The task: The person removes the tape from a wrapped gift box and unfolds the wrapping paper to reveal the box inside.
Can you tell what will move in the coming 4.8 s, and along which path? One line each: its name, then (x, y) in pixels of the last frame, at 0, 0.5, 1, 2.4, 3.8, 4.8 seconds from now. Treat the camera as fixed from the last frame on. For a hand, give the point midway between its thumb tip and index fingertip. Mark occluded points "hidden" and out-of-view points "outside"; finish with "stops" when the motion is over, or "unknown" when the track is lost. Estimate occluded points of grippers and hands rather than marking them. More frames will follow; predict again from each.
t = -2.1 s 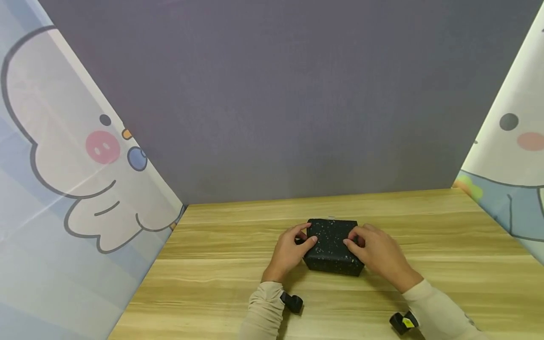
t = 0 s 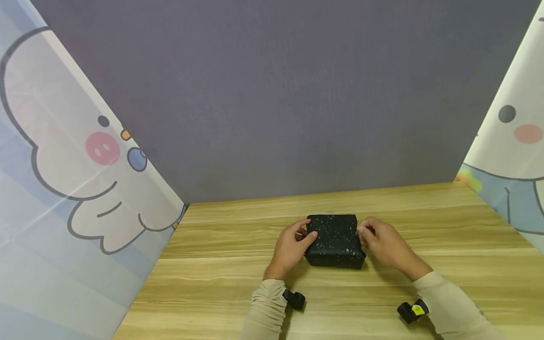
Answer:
right hand: (362, 234) (362, 237) (364, 230) (375, 238) (389, 224) (360, 229)

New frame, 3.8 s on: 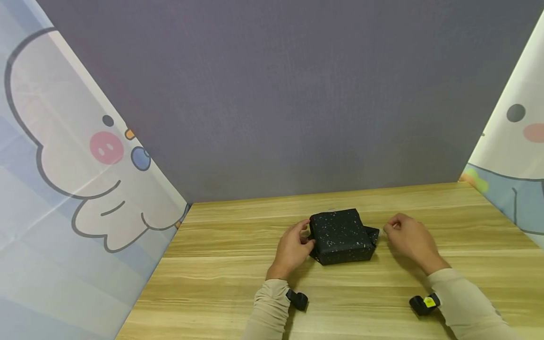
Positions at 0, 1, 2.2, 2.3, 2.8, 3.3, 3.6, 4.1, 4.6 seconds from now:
purple gift box: (340, 236) (337, 237) (338, 229) (338, 229) (338, 226) stops
left hand: (313, 233) (310, 230) (311, 238) (310, 238) (313, 242) (315, 246) stops
right hand: (393, 229) (363, 233) (375, 220) (374, 220) (362, 227) (363, 229) stops

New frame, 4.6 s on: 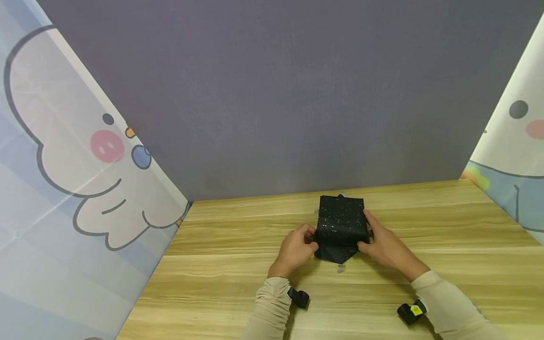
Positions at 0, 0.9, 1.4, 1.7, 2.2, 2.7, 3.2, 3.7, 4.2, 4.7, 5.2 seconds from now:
black speckled wrapping paper: (342, 228) (343, 228) (343, 230) (343, 229) (344, 230) (344, 231) (344, 233) (348, 232) (352, 230) (361, 226) (361, 227)
left hand: (317, 243) (319, 243) (320, 244) (320, 245) (323, 231) (327, 233) stops
right hand: (365, 230) (368, 233) (369, 232) (367, 232) (366, 232) (361, 229) (357, 228) (367, 229) (381, 229) (397, 212) (404, 211)

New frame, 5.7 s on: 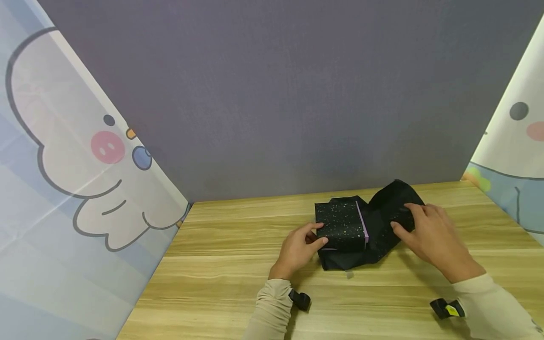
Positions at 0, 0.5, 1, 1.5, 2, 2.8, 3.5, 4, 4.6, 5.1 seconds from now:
black speckled wrapping paper: (367, 230) (370, 230) (371, 230) (371, 232) (372, 233) (369, 233) (366, 233) (362, 233) (351, 231) (346, 231)
left hand: (328, 235) (327, 235) (328, 235) (328, 234) (327, 233) (341, 238) (318, 223) (303, 222) (271, 229) (268, 237)
right hand: (406, 217) (419, 228) (416, 241) (406, 245) (407, 249) (403, 252) unknown

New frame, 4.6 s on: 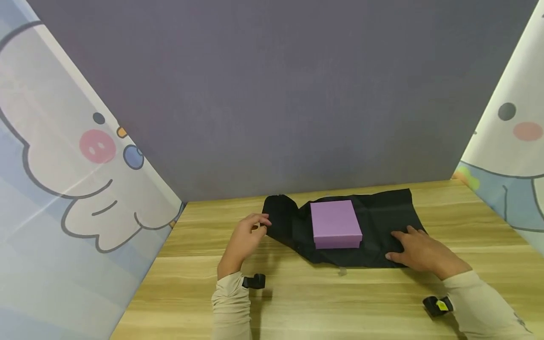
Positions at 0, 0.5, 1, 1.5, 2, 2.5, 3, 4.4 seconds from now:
left hand: (266, 229) (262, 236) (267, 243) (274, 243) (275, 246) (274, 245) (279, 247) (280, 248)

